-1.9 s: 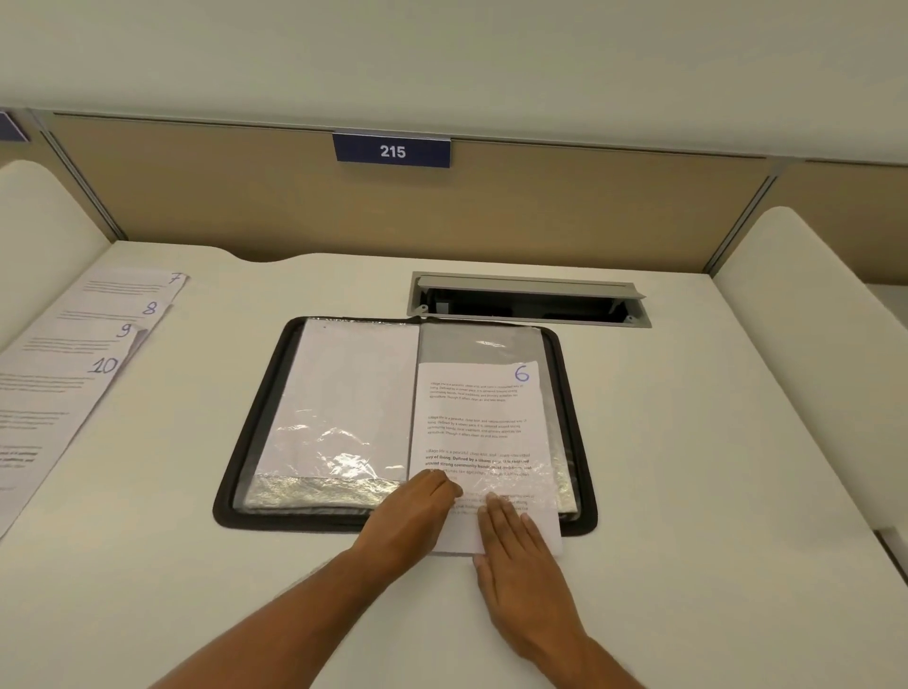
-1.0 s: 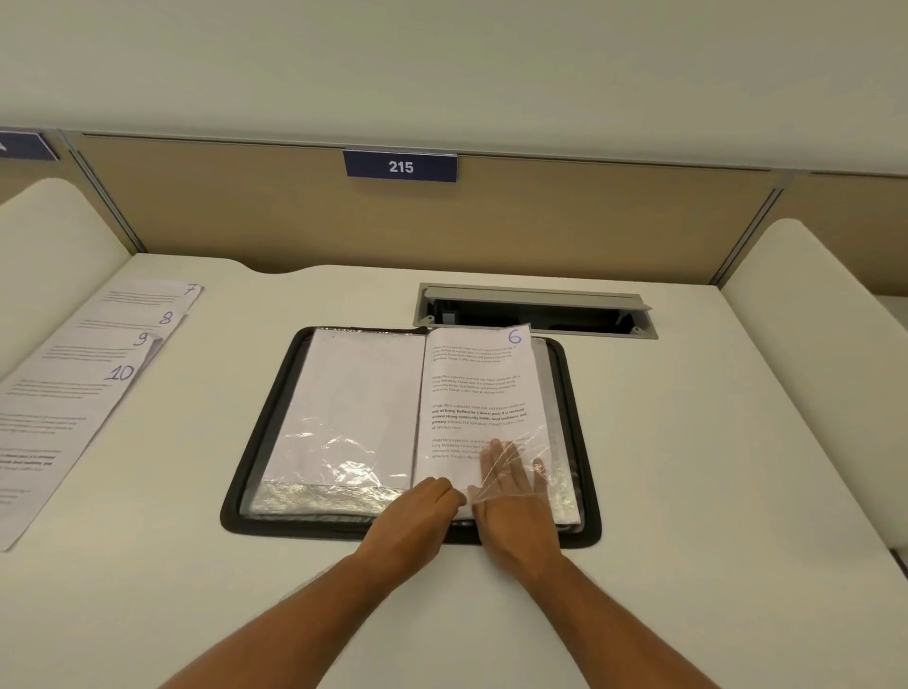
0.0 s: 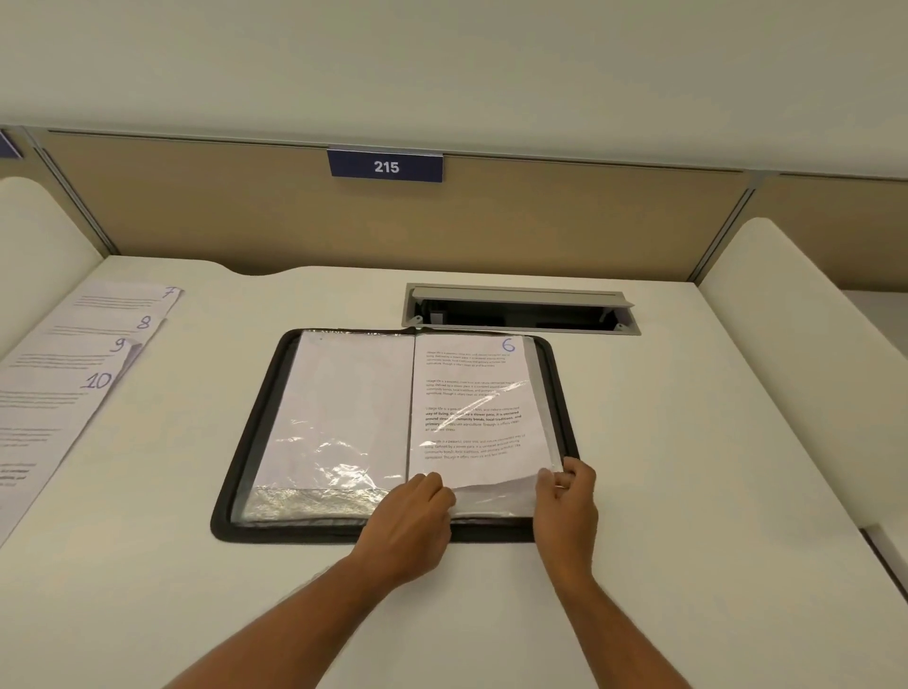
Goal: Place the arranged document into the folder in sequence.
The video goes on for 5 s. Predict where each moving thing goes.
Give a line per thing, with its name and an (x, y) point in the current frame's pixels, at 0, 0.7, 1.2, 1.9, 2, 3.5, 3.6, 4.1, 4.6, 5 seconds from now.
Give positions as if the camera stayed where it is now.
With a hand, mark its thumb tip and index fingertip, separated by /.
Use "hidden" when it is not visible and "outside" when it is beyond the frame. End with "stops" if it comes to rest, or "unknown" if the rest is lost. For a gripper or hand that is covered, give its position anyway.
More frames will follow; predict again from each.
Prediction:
printed sheet numbered 6: (477, 405) (467, 409) (467, 409) (474, 410) (476, 409) (361, 387) (357, 394) (364, 409) (356, 403) (356, 403)
clear plastic folder sleeve: (482, 422) (508, 420) (507, 425) (509, 427) (510, 426) (415, 404) (414, 412) (424, 433) stops
left hand: (439, 517)/(444, 514) (364, 441)/(372, 445) (414, 502)/(424, 489) (412, 509)/(422, 500) (411, 509)/(420, 499) (287, 386)/(321, 404) (292, 414)/(290, 443) (256, 463)/(244, 462) (152, 384)/(149, 387) (106, 319)/(97, 311)
right hand: (545, 471)/(563, 459) (479, 467)/(541, 461) (507, 503)/(546, 495) (521, 450)/(547, 464) (512, 464)/(540, 473) (298, 456)/(302, 441) (270, 466)/(275, 463) (277, 486)/(284, 475) (208, 396)/(219, 381) (171, 331)/(190, 313)

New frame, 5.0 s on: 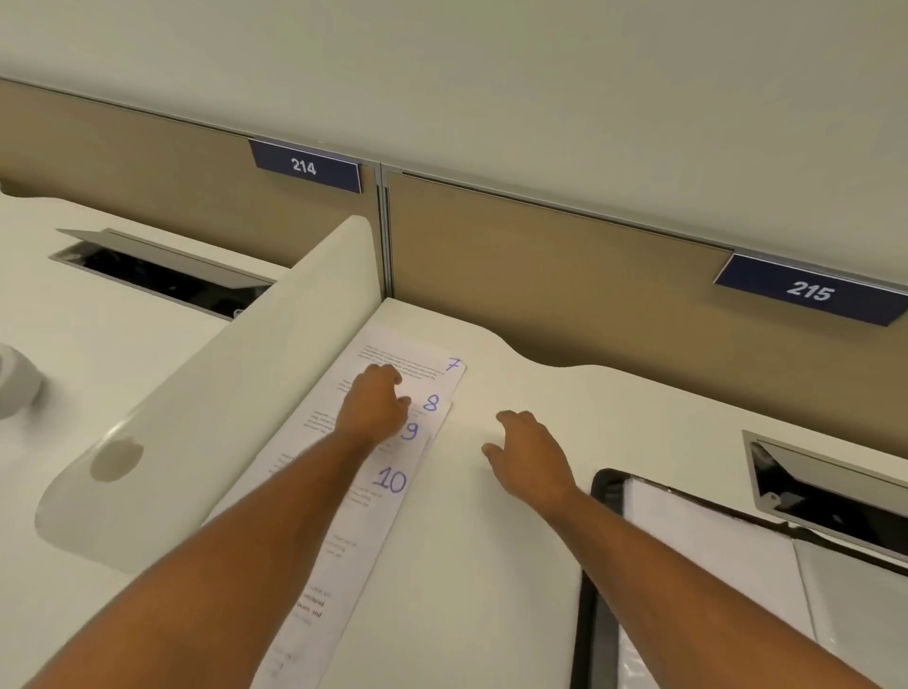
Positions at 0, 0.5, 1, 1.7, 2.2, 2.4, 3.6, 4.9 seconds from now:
printed sheet numbered 7: (409, 361) (417, 365) (414, 363) (466, 311) (630, 334) (730, 436) outside outside
clear plastic folder sleeve: (858, 611) (858, 611) (858, 611) (858, 611) (858, 611) (858, 611) (858, 611) (823, 652)
left hand: (409, 398)/(398, 382) (380, 347)/(388, 323) (373, 341)/(389, 322) (420, 236)/(418, 233) (573, 237)/(566, 231) (673, 277)/(676, 276) outside outside
right hand: (488, 444)/(500, 418) (454, 377)/(466, 361) (458, 367)/(458, 363) (545, 261)/(545, 288) (803, 323)/(803, 335) outside outside outside

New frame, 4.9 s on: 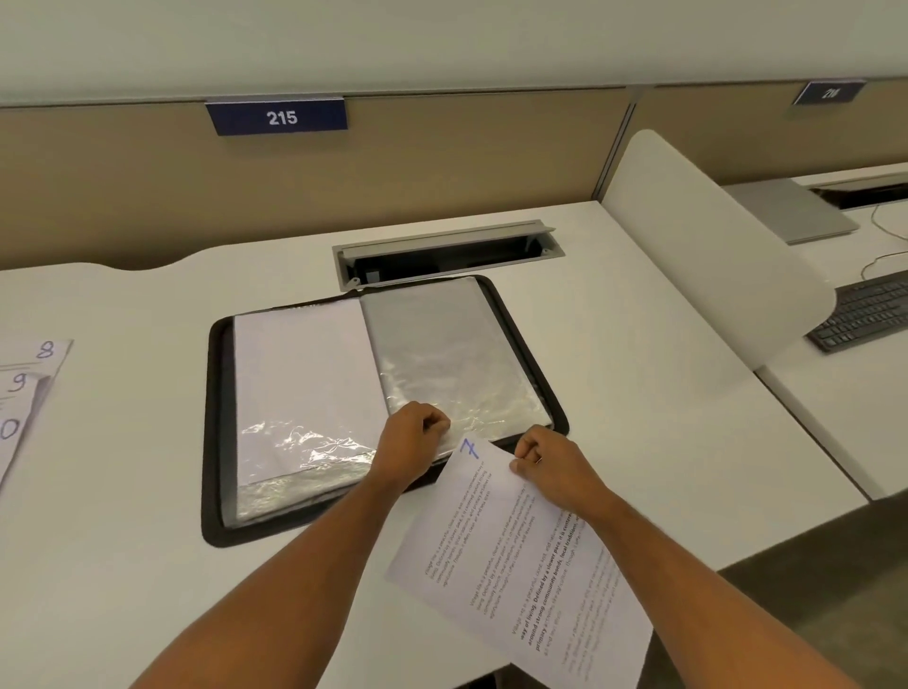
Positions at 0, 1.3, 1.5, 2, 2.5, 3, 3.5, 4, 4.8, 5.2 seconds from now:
printed sheet numbered 7: (525, 568) (500, 525) (501, 533) (502, 517) (502, 514) (503, 512) (493, 510) (500, 508) (496, 501) (490, 497)
left hand: (440, 423)/(446, 431) (421, 453)/(432, 447) (426, 452)/(433, 443) (412, 466)/(426, 406) (409, 458)/(421, 439) (424, 443)/(432, 428) (415, 468)/(427, 441) (428, 454)/(434, 448) (433, 468)/(440, 448) (437, 458)/(445, 449)
right hand: (513, 462)/(519, 460) (515, 448)/(512, 434) (458, 481)/(457, 440) (446, 477)/(444, 432) (439, 462)/(450, 412) (445, 451)/(435, 415) (429, 457)/(425, 416) (452, 452)/(453, 413) (449, 460)/(462, 408) (466, 477)/(458, 440)

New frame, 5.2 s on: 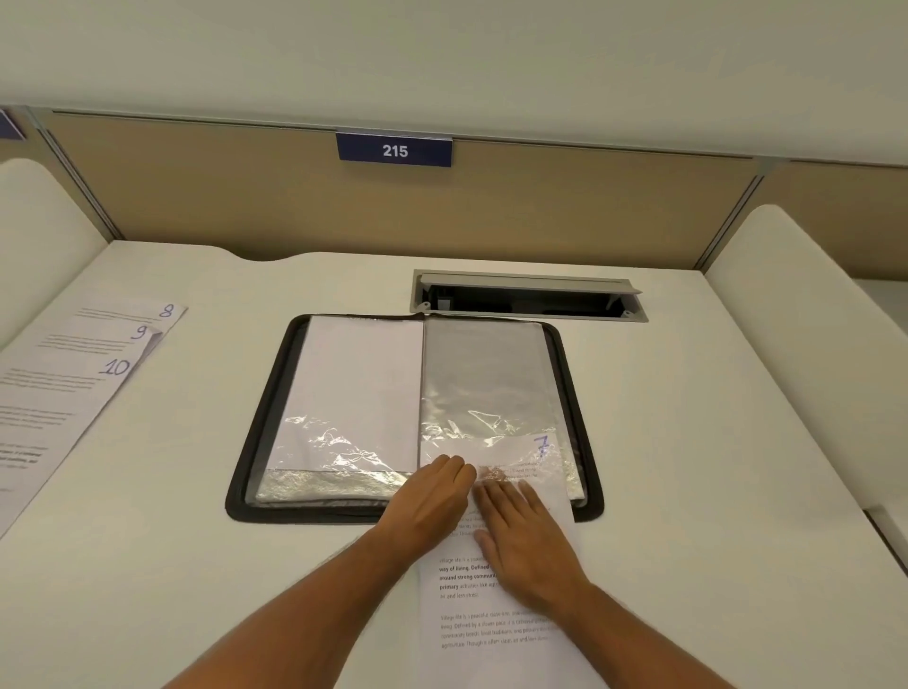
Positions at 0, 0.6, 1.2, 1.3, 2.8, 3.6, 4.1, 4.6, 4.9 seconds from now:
printed sheet numbered 7: (497, 557) (492, 514) (491, 482) (491, 471) (487, 419) (484, 393) stops
left hand: (453, 498)/(463, 491) (456, 493)/(465, 486) (455, 496)/(468, 481) (453, 497)/(468, 480) (453, 499)/(464, 490) (456, 496)/(464, 490) (445, 499)/(463, 483) (460, 510)/(470, 510) (470, 510)/(474, 514)
right hand: (476, 528)/(480, 487) (468, 484)/(478, 441) (472, 499)/(474, 454) (472, 487)/(474, 444) (481, 508)/(481, 472) (482, 478)/(486, 443) (519, 488)/(532, 472) (564, 472)/(566, 452) (560, 465)/(562, 460)

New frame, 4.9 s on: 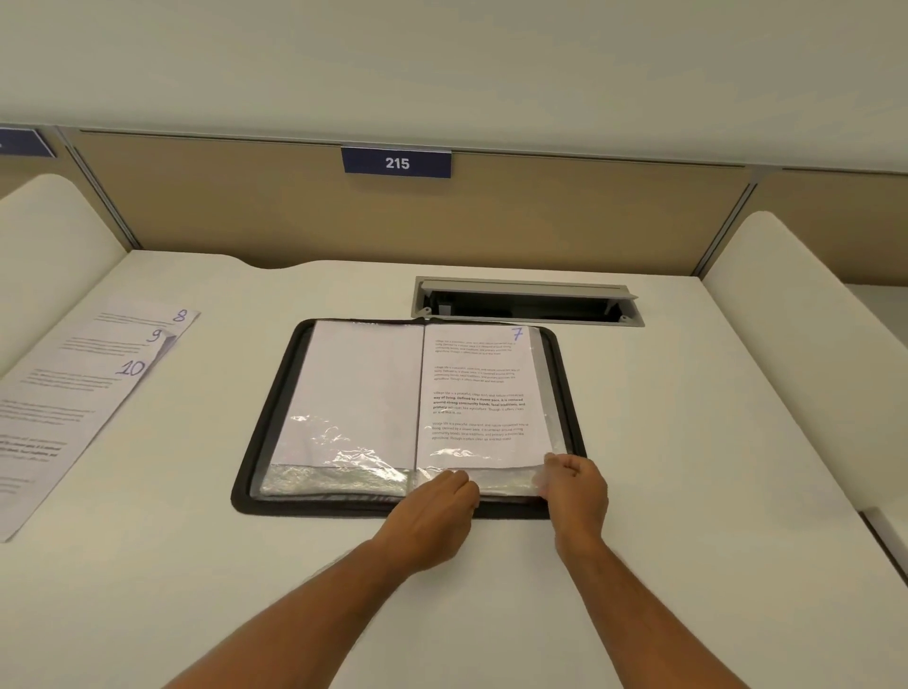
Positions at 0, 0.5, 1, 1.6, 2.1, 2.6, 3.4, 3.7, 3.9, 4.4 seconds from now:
printed sheet numbered 7: (482, 392) (456, 368) (368, 379) (369, 399) (381, 366) stops
printed sheet numbered 8: (139, 315) (139, 315) (139, 315) (139, 315) (139, 315) (139, 315) (150, 313) (137, 293) (126, 267) (117, 216)
clear plastic folder sleeve: (490, 406) (443, 380) (343, 392) (340, 410) (333, 418) stops
left hand: (464, 505)/(468, 509) (415, 386)/(419, 401) (307, 412)/(283, 424) (282, 439)/(272, 441) (201, 395)/(196, 398) (114, 316)/(112, 300) (107, 308)/(127, 288) (99, 275)/(109, 272) (78, 245)/(89, 246) (63, 156)/(65, 151)
right hand: (553, 462)/(555, 458) (439, 409)/(436, 401) (361, 437)/(368, 422) (295, 469)/(322, 452) (232, 406)/(250, 399) (190, 331)/(209, 321) (188, 314)/(187, 312) (174, 290)/(178, 290) (178, 266)/(173, 264) (157, 176)/(166, 188)

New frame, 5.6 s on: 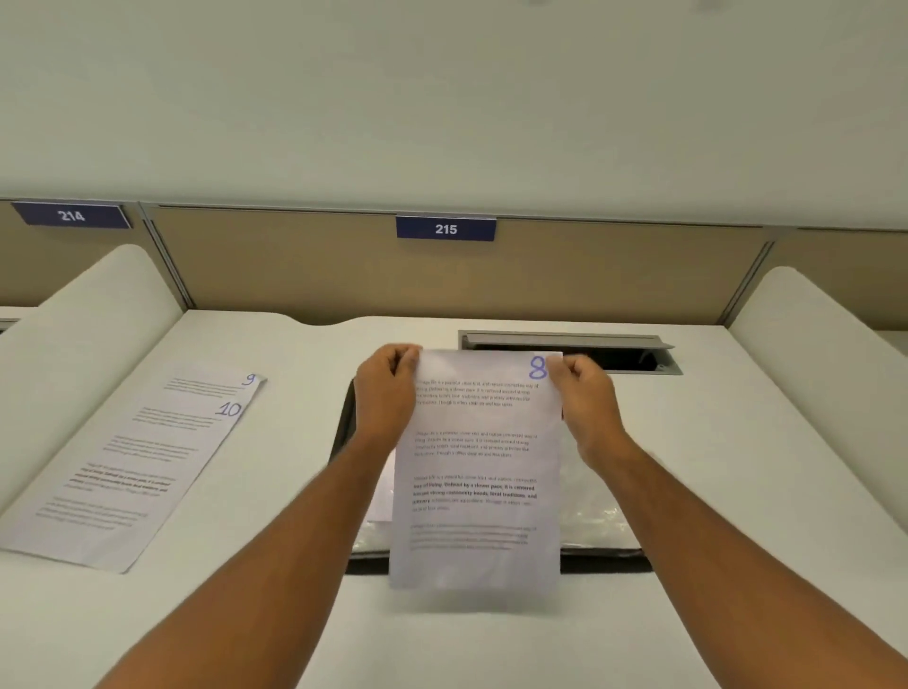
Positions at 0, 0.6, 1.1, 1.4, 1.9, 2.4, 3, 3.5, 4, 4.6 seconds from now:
printed sheet numbered 8: (480, 466) (593, 612) (635, 676) outside outside (593, 679) (608, 650) (609, 643) (588, 640) (584, 617)
clear plastic folder sleeve: (593, 497) (593, 497) (587, 455) (575, 453) (555, 453) (551, 449) (555, 445) (568, 444) (577, 448) (571, 443)
left hand: (410, 351)/(420, 357) (464, 508)/(488, 512) (540, 531)/(538, 529) (531, 522)/(535, 529) (528, 523)/(532, 530) (529, 513)/(531, 524) (520, 536)/(532, 523) (492, 539)/(509, 520) (500, 539)/(510, 531) (504, 551)/(517, 545)
right hand: (552, 359)/(549, 378) (619, 515)/(611, 523) (639, 560)/(632, 571) (618, 580)/(626, 576) (600, 586)/(609, 584) (604, 566)/(604, 567) (640, 543)/(644, 539) (642, 542)/(636, 533) (631, 543)/(623, 549) (625, 523)/(627, 551)

